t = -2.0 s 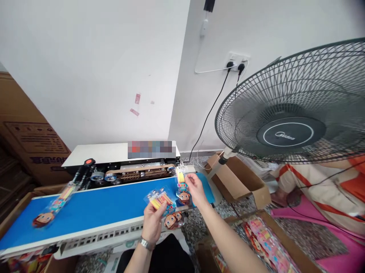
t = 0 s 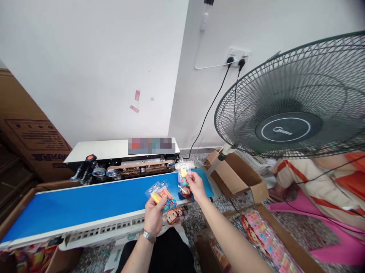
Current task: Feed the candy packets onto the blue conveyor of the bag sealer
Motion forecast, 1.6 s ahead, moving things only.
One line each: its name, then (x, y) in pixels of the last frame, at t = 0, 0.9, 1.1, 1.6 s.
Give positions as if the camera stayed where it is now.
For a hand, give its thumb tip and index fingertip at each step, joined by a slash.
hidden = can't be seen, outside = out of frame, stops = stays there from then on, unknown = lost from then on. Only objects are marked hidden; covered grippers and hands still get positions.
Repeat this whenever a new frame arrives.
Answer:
cartoon candy packet: (184, 181) (125, 188) stops
cartoon candy packet: hidden (183, 179) (179, 179) (143, 185)
right hand: (186, 175)/(186, 175) (184, 172)/(184, 171) (179, 172)/(179, 170) (166, 200)/(166, 194)

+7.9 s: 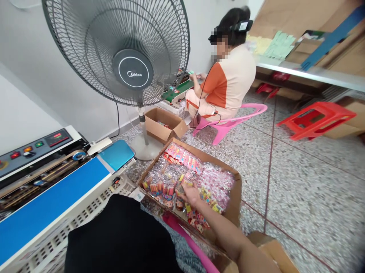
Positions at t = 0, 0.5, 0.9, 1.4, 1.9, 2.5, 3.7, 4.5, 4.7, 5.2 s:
bunch of yellow candy packets: (181, 193) (181, 180) (138, 192) (92, 187) (86, 188) (79, 186) (74, 191) stops
cartoon candy packet: hidden hidden hidden hidden hidden hidden (97, 159) (30, 201) stops
cartoon candy packet: hidden hidden hidden hidden hidden hidden hidden (98, 160) (99, 161) (40, 187)
right hand: (180, 195)/(181, 186) (183, 171)/(183, 161) (134, 188)/(130, 171) (99, 171)/(99, 170) (88, 173)/(100, 172) (91, 161)/(95, 163) (97, 150)/(99, 154) (95, 156)/(98, 154) (97, 154)/(98, 152) (72, 177)/(75, 178)

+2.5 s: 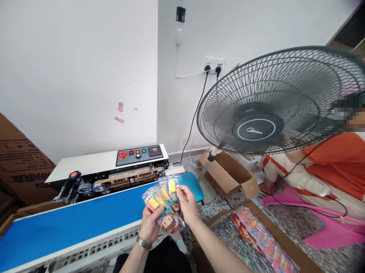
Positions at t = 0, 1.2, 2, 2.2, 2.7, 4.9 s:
bunch of yellow candy packets: (161, 207) (156, 209) stops
cartoon candy packet: (174, 193) (13, 224) (13, 224) (13, 224) hidden hidden
cartoon candy packet: hidden (177, 185) (131, 197) (131, 197) (131, 197) hidden
cartoon candy packet: hidden hidden (175, 186) (173, 185) (140, 189) hidden
left hand: (164, 206)/(161, 197) (155, 206)/(152, 197) (155, 205)/(152, 198) (156, 205)/(152, 198) (158, 205)/(155, 196) (157, 207)/(155, 200)
right hand: (178, 188)/(176, 189) (178, 176)/(176, 179) (175, 180)/(175, 178) (173, 177)/(173, 175) (162, 195)/(161, 196) (174, 183)/(174, 184)

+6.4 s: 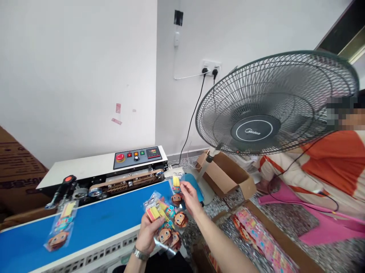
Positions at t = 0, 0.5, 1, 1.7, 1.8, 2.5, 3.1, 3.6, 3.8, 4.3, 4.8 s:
bunch of yellow candy packets: (163, 220) (172, 232) (176, 241) (165, 224) (160, 221) (155, 220) (156, 216) (156, 213) (155, 216) (155, 213) (152, 215)
cartoon candy packet: (177, 190) (181, 197) (182, 205) (172, 194) (174, 190) (133, 200) (133, 200) (133, 200) hidden hidden hidden
cartoon candy packet: hidden hidden hidden hidden hidden (168, 200) (159, 191) (116, 207) (116, 207) (116, 207) hidden
cartoon candy packet: hidden hidden hidden hidden hidden hidden hidden hidden (163, 198) (165, 189) (126, 203)
left hand: (164, 217)/(162, 203) (173, 228)/(174, 213) (176, 236)/(176, 215) (163, 219)/(161, 208) (159, 216)/(158, 208) (157, 213)/(154, 204) (155, 211)/(152, 203) stops
right hand: (183, 185)/(180, 184) (181, 197)/(180, 186) (179, 199)/(175, 197) (175, 192)/(175, 190) (175, 184)/(176, 182) (168, 192)/(167, 192) (164, 186)/(164, 181) (160, 202)/(163, 204) (168, 192)/(170, 195) (170, 183)/(170, 181) (173, 186)/(173, 187)

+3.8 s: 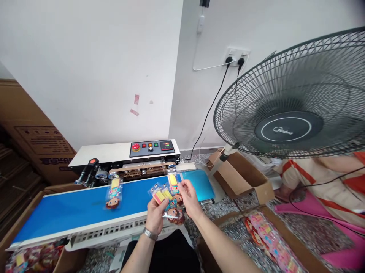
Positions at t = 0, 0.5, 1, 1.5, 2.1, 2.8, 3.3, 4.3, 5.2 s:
cartoon candy packet: (175, 188) (176, 181) (140, 187) (140, 187) (140, 187) hidden hidden hidden hidden
cartoon candy packet: hidden hidden (183, 181) (166, 183) (166, 183) hidden hidden hidden hidden
cartoon candy packet: hidden hidden hidden hidden (185, 180) (148, 188) hidden hidden hidden
bunch of orange candy packets: hidden hidden hidden hidden hidden (225, 269) (225, 269) (225, 269) (234, 272)
left hand: (168, 198)/(166, 192) (167, 197)/(164, 190) (167, 197)/(163, 191) (162, 193)/(164, 190) (164, 195)/(165, 189) (166, 206)/(165, 202) (165, 228)/(160, 218) (166, 225)/(165, 218) (166, 225)/(164, 217)
right hand: (180, 183)/(181, 186) (181, 175)/(181, 174) (185, 179)/(184, 180) (175, 177)/(174, 173) (184, 174)/(186, 171) (230, 203)/(227, 196) outside outside outside

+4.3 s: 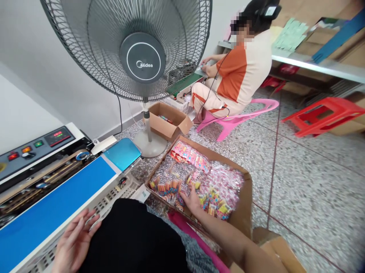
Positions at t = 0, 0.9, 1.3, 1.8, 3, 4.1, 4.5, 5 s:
bunch of orange candy packets: (171, 190) (171, 189) (167, 189) (168, 187) (139, 173) (85, 192) stops
orange cartoon candy packet: hidden hidden hidden hidden hidden (98, 163) (37, 195) (37, 195)
left hand: (83, 218)/(86, 211) (83, 218)/(86, 211) (82, 220)/(84, 212) (84, 219)/(87, 211) (137, 175)/(131, 169) (70, 194)/(67, 192) stops
right hand: (182, 192)/(187, 184) (174, 196)/(176, 196) (167, 192)/(165, 181) (163, 198)/(160, 192) (144, 173)/(146, 159) (99, 161)/(98, 154) (83, 186)/(86, 180) (104, 156)/(105, 152)

